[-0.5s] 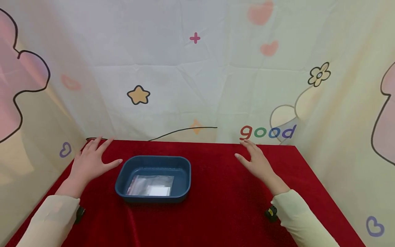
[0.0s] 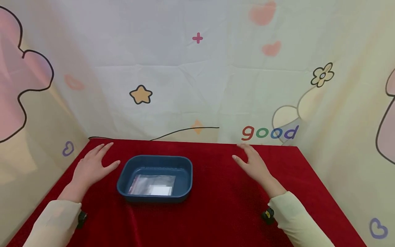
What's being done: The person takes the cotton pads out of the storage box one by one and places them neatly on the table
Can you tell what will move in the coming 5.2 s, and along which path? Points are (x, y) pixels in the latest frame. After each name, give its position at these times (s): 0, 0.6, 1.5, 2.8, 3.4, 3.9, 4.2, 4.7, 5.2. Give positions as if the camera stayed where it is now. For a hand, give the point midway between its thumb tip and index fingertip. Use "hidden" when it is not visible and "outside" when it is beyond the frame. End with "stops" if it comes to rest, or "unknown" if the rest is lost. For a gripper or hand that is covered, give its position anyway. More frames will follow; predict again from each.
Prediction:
left hand: (123, 152) (121, 157) (125, 161) (131, 163) stops
right hand: (235, 149) (228, 151) (212, 154) (190, 155) (184, 152) (180, 151) (176, 152) (167, 156) (163, 159)

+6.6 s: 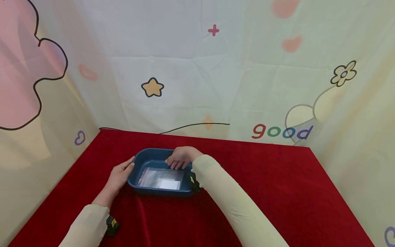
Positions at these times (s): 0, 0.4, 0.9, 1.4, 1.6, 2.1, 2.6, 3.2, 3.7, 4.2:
clear zip bag with white cotton pad: (164, 179) (164, 179) (163, 178) (163, 177) (163, 176) (164, 172) (166, 169) (170, 164) (174, 162) (176, 160)
right hand: (171, 161) (171, 163) (171, 165) (171, 165) (171, 164) (172, 159) (173, 155) (174, 151) (174, 149) (177, 146)

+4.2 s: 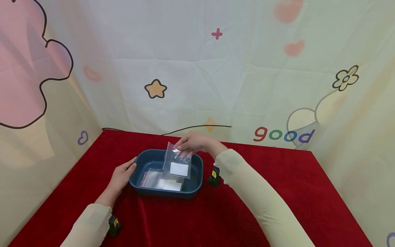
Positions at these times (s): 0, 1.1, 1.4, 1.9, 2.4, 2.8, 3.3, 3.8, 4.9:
clear zip bag with white cotton pad: (178, 161) (190, 167) (194, 163) (204, 157) (216, 155) (220, 157) (216, 167) (218, 177) (220, 181)
right hand: (179, 147) (191, 151) (196, 148) (208, 141) (221, 140) (225, 144) (221, 154) (224, 166) (230, 178)

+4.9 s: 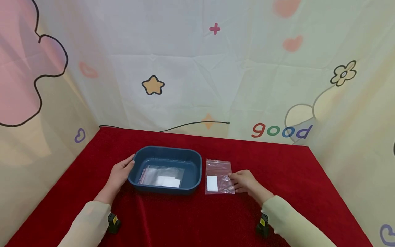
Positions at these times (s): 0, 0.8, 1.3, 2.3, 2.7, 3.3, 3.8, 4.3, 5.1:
right hand: (228, 174) (229, 178) (230, 178) (235, 168) (235, 163) (229, 152) (220, 144) (211, 139) (193, 140)

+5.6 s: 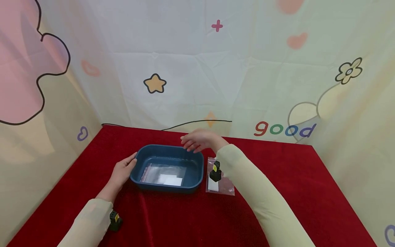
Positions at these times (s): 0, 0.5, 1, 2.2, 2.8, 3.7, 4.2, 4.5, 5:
clear zip bag with white cotton pad: (164, 175) (164, 175) (164, 175) (164, 175) (164, 173) (164, 171) (164, 167) (164, 163) (164, 161)
right hand: (184, 141) (177, 146) (173, 151) (169, 159) (164, 162) (165, 159) (165, 155) (165, 152) (165, 148)

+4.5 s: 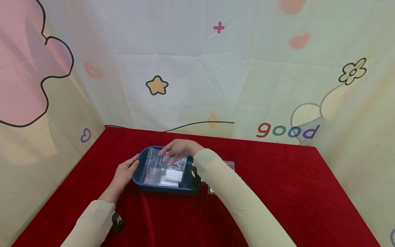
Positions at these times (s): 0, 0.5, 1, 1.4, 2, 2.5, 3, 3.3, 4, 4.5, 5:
clear zip bag with white cotton pad: (166, 165) (166, 162) (166, 159) (167, 154) (170, 151) (177, 151) (183, 151) (186, 154) (197, 159) (208, 162) (222, 166)
right hand: (167, 153) (167, 150) (168, 147) (171, 142) (174, 139) (183, 140) (190, 140) (194, 142) (206, 147) (216, 150) (229, 154)

